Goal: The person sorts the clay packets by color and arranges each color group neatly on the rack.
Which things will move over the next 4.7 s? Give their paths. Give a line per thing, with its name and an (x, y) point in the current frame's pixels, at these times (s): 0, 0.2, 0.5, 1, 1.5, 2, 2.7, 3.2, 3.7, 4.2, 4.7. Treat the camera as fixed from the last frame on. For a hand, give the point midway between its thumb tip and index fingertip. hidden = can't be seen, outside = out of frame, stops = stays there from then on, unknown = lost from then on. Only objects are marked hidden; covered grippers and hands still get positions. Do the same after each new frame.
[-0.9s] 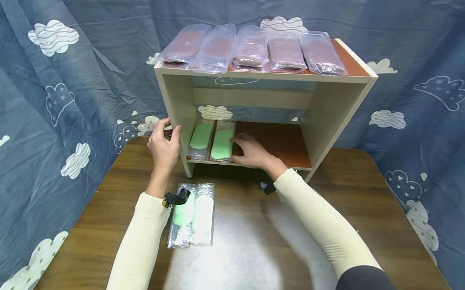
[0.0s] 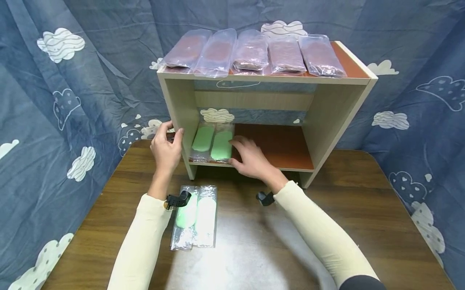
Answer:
green clay packet: (206, 216) (206, 216) (206, 216) (206, 216) (206, 214) (206, 214) (214, 211) (217, 206) (224, 207) (246, 204) (266, 183)
right hand: (235, 152) (235, 169) (230, 197) (223, 200) (223, 200) (217, 201) (225, 202) (227, 198) (235, 198) (257, 195) (277, 173)

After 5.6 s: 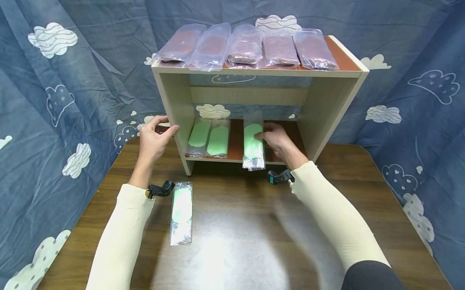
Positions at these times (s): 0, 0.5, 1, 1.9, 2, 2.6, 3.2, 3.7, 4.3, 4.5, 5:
green clay packet: (254, 141) (246, 134) (242, 138) (241, 138) stops
green clay packet: (182, 213) (182, 213) (182, 213) (182, 213) (182, 213) (182, 213) (182, 213) (181, 212) (192, 212) (198, 212) (220, 207)
right hand: (263, 133) (256, 127) (258, 134) (254, 144) (252, 144) (262, 157) (215, 208) (184, 217) (193, 214) (203, 211) (229, 201)

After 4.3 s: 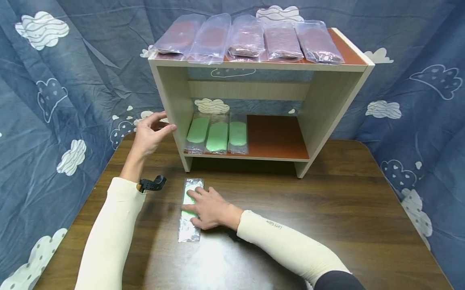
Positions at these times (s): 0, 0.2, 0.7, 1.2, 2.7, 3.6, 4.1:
green clay packet: (191, 209) (198, 209) (220, 204) (256, 197) (259, 199) (286, 174) (276, 142)
right hand: (193, 212) (203, 208) (228, 198) (264, 191) (270, 200) (296, 175) (287, 143)

